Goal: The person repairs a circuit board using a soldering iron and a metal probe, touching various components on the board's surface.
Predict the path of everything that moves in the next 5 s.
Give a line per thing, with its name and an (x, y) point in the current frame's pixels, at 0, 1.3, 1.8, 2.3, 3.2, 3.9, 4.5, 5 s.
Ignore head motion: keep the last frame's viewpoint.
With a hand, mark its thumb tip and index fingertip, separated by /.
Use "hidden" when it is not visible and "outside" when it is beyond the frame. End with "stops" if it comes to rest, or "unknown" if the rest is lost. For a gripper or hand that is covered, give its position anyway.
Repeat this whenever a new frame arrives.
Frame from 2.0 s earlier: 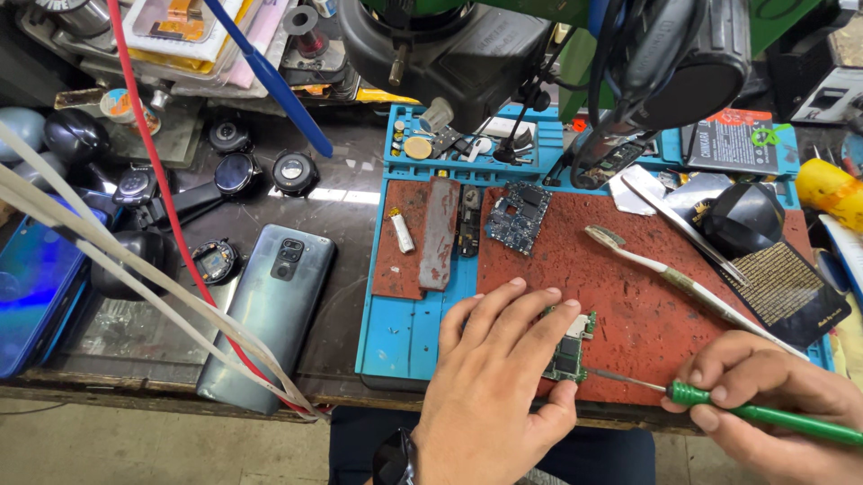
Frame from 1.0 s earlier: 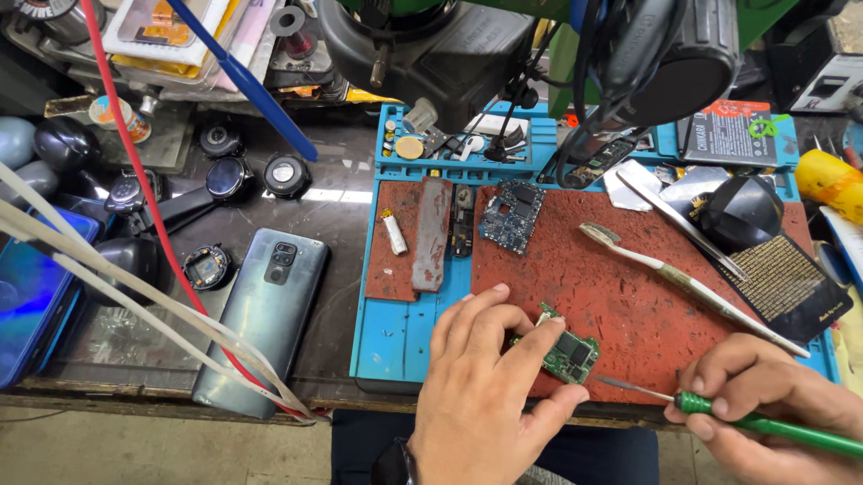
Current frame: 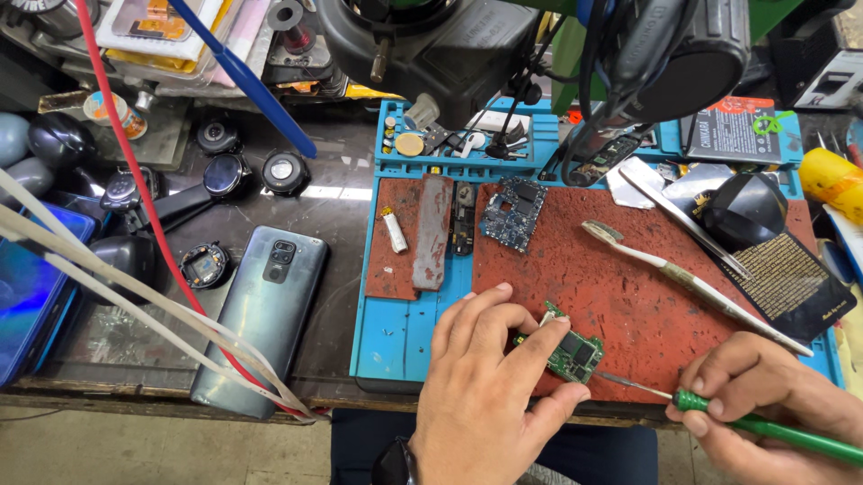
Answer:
green-handled soldering iron: (748, 420) (750, 425) (742, 436) (742, 437) (747, 435) (744, 441) stops
right hand: (688, 411)/(718, 414) (692, 415)/(723, 423) (680, 416)/(720, 425) (679, 427)/(718, 423) (679, 419)/(721, 429) (676, 426)/(720, 433) stops

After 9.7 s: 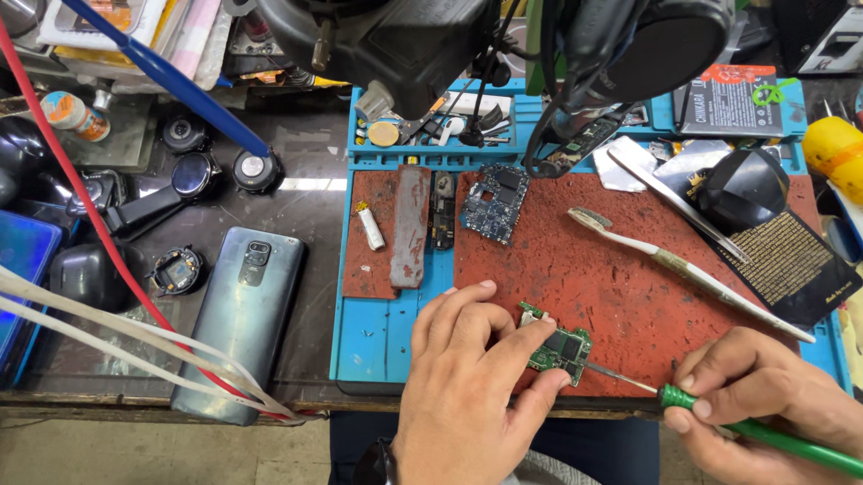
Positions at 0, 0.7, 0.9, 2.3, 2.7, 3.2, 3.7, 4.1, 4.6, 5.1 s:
left hand: (560, 385)/(546, 328) (559, 386)/(546, 327) (560, 386)/(545, 328) (580, 415)/(542, 325) stops
right hand: (671, 410)/(706, 413) (674, 409)/(712, 417) (679, 412)/(718, 420) (685, 412)/(712, 405) (666, 416)/(690, 403) (664, 416)/(688, 407) (662, 418)/(686, 406) (661, 416)/(687, 407) (666, 413)/(691, 407) (669, 409)/(692, 400)

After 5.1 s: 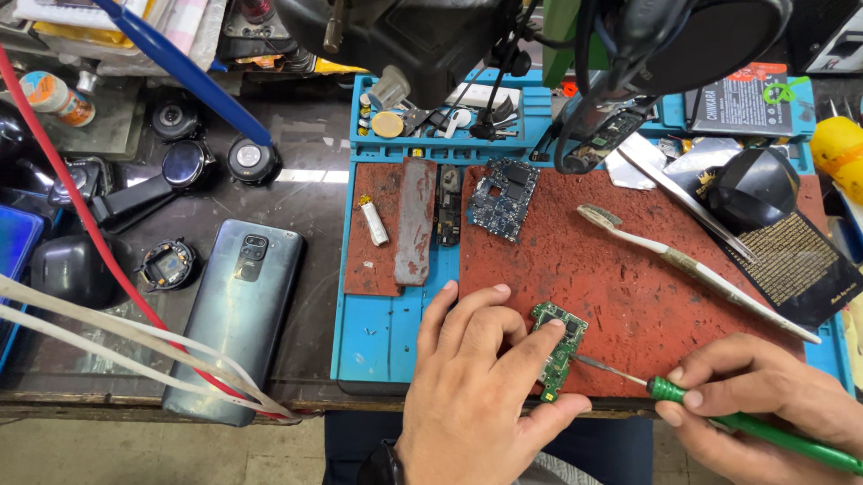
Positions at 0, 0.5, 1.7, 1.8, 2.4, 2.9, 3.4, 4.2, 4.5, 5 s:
right hand: (669, 407)/(693, 399) (670, 406)/(694, 398) (663, 420)/(690, 411) (662, 419)/(690, 412) (663, 420)/(692, 413) (663, 417)/(690, 410) (654, 416)/(679, 404) stops

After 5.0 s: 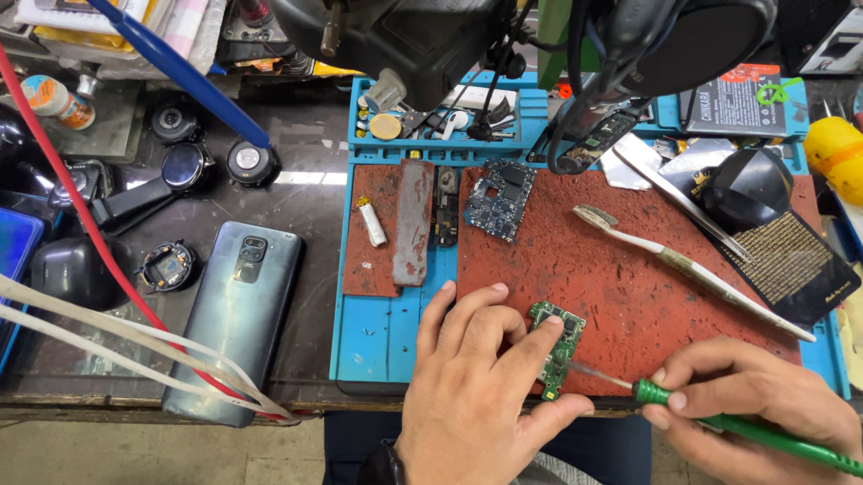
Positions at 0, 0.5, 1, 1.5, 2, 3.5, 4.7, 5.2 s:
small green circuit board: (557, 348) (575, 355) (574, 364) stops
green-handled soldering iron: (712, 416) (776, 392) (699, 325) (550, 265) (552, 253) (731, 406) stops
left hand: (584, 418)/(552, 327) (579, 409)/(558, 314) (570, 413)/(563, 336) (561, 414)/(555, 346) (563, 418)/(558, 356) (565, 422)/(546, 325) stops
right hand: (655, 411)/(677, 397) (732, 399)/(776, 383) (687, 337)/(703, 305) (536, 279)/(534, 256) (535, 270)/(533, 247) (686, 408)/(720, 405) (680, 405)/(713, 404) (682, 402)/(718, 400)

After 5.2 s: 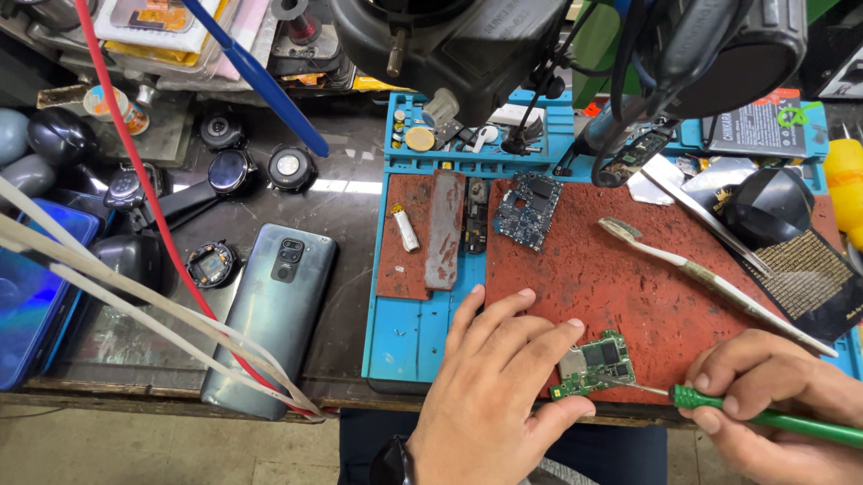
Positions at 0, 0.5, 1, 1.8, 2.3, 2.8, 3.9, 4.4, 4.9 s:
small green circuit board: (593, 365) (595, 365) (593, 365) (592, 363) (592, 362) (592, 362) (579, 352) (581, 353) (582, 360)
green-handled soldering iron: (746, 411) (747, 412) (742, 411) (744, 408) (744, 408) (744, 406) (763, 393) (754, 401) (781, 312)
left hand: (587, 418)/(575, 325) (589, 417)/(574, 324) (589, 417)/(575, 324) (589, 416)/(574, 324) (587, 415)/(573, 323) (587, 416)/(575, 324) (614, 438)/(569, 324) (569, 410)/(575, 344) (592, 411)/(570, 330)
right hand: (701, 408)/(737, 406) (700, 407)/(739, 405) (698, 410)/(733, 406) (700, 405)/(736, 401) (699, 403)/(734, 396) (699, 400)/(731, 394) (724, 391)/(753, 384) (710, 404)/(738, 391) (763, 329)/(782, 318)

